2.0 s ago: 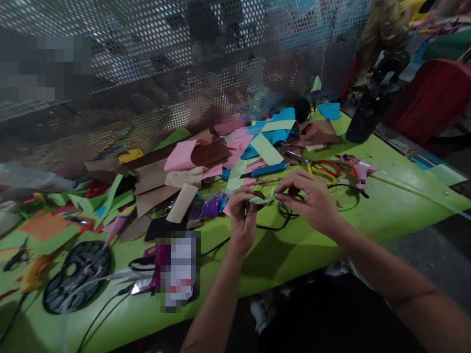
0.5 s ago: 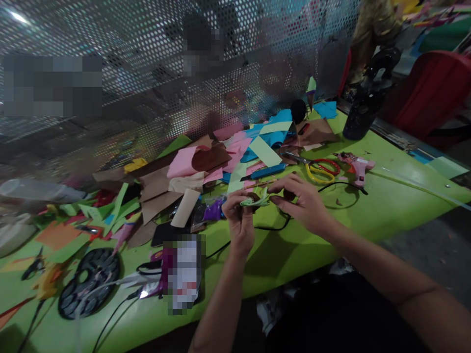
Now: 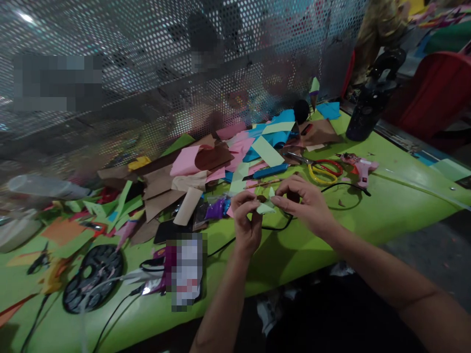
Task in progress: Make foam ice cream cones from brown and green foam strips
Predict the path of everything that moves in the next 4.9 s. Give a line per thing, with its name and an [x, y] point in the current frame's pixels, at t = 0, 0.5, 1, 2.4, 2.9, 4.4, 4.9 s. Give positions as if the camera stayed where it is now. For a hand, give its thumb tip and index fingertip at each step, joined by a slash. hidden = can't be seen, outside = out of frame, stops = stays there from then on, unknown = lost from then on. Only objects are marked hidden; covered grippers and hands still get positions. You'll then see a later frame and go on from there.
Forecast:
green and brown foam cone: [266, 205] [268, 207] [269, 208] [270, 209] [270, 209] [272, 210] [276, 211]
left hand: [260, 209]/[259, 205] [262, 213]/[262, 207] [262, 212]/[263, 207] [263, 213]/[263, 207] [262, 212]/[264, 208] [263, 212]/[266, 208] [266, 214]/[269, 209]
right hand: [270, 197]/[276, 202] [272, 197]/[273, 199] [272, 197]/[272, 201] [276, 193]/[275, 201] [275, 196]/[274, 200] [272, 195]/[268, 202] [267, 199]/[265, 199]

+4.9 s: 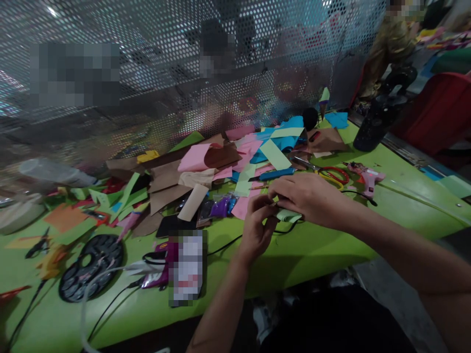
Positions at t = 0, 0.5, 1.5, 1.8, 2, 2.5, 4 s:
green and brown foam cone: [284, 213] [284, 213] [284, 212] [272, 205] [265, 202] [259, 193] [267, 194]
left hand: [273, 215]/[277, 210] [274, 215]/[279, 210] [273, 213]/[276, 208] [262, 209]/[259, 203] [255, 207]/[253, 200] [252, 198]/[254, 194] [271, 206]/[270, 197]
right hand: [276, 200]/[273, 200] [278, 200]/[276, 203] [280, 199]/[276, 205] [268, 193]/[263, 200] [269, 190]/[267, 193] [269, 195]/[264, 196] [276, 195]/[274, 198]

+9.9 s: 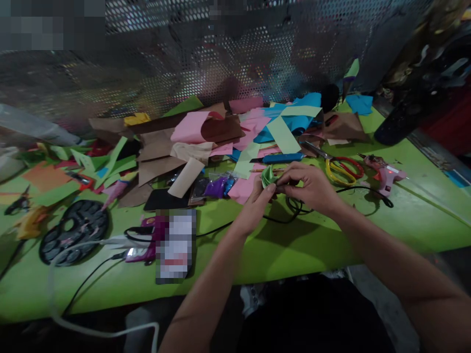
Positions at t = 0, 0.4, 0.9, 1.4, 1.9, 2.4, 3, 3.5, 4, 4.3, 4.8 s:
green and brown foam cone: [269, 179] [269, 179] [270, 181] [265, 182] [268, 191] [272, 201] [273, 204] [273, 206] [272, 208] [275, 206] [276, 206]
left hand: [271, 185]/[273, 180] [270, 185]/[274, 180] [273, 191]/[273, 179] [269, 191]/[269, 177] [274, 201]/[267, 177] [276, 211]/[269, 183] [280, 213]/[269, 184] [281, 216]/[267, 187] stops

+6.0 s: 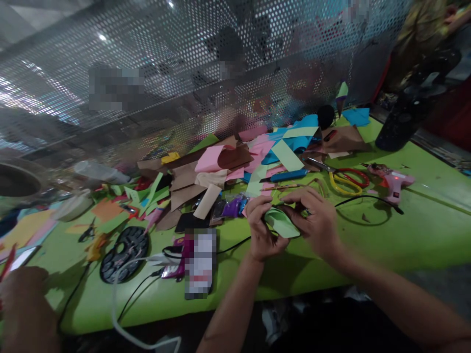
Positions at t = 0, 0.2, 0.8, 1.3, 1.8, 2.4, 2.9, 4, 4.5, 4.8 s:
green and brown foam cone: [281, 222] [281, 222] [280, 214] [276, 211] [267, 205] [275, 212] [279, 214] [273, 230] stops
left hand: [290, 235]/[272, 208] [291, 235]/[273, 208] [286, 221]/[275, 200] [282, 218]/[272, 199] [273, 206]/[264, 194] [280, 218]/[271, 198] [284, 220]/[272, 200] [280, 233]/[264, 219] [283, 234]/[268, 217] [281, 238]/[265, 220]
right hand: [284, 204]/[281, 205] [286, 205]/[286, 209] [287, 204]/[278, 203] [286, 202]/[285, 201] [283, 205]/[282, 202] [282, 204]/[286, 207] [287, 205]/[281, 207] [282, 211]/[274, 213] [283, 211]/[276, 214] [280, 213]/[274, 218]

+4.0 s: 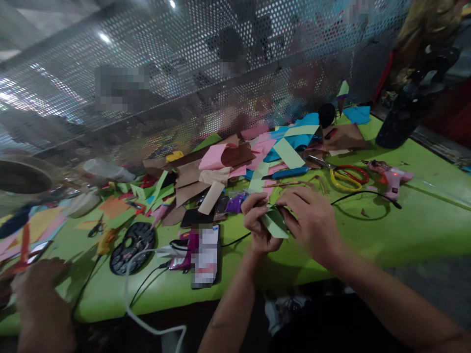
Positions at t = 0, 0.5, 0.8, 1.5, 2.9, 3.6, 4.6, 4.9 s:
left hand: [281, 225]/[267, 212] [284, 226]/[270, 210] [283, 230]/[268, 212] [286, 231]/[268, 213] [279, 224]/[263, 209] [278, 222]/[263, 208] [283, 223]/[275, 203] [286, 222]/[274, 200]

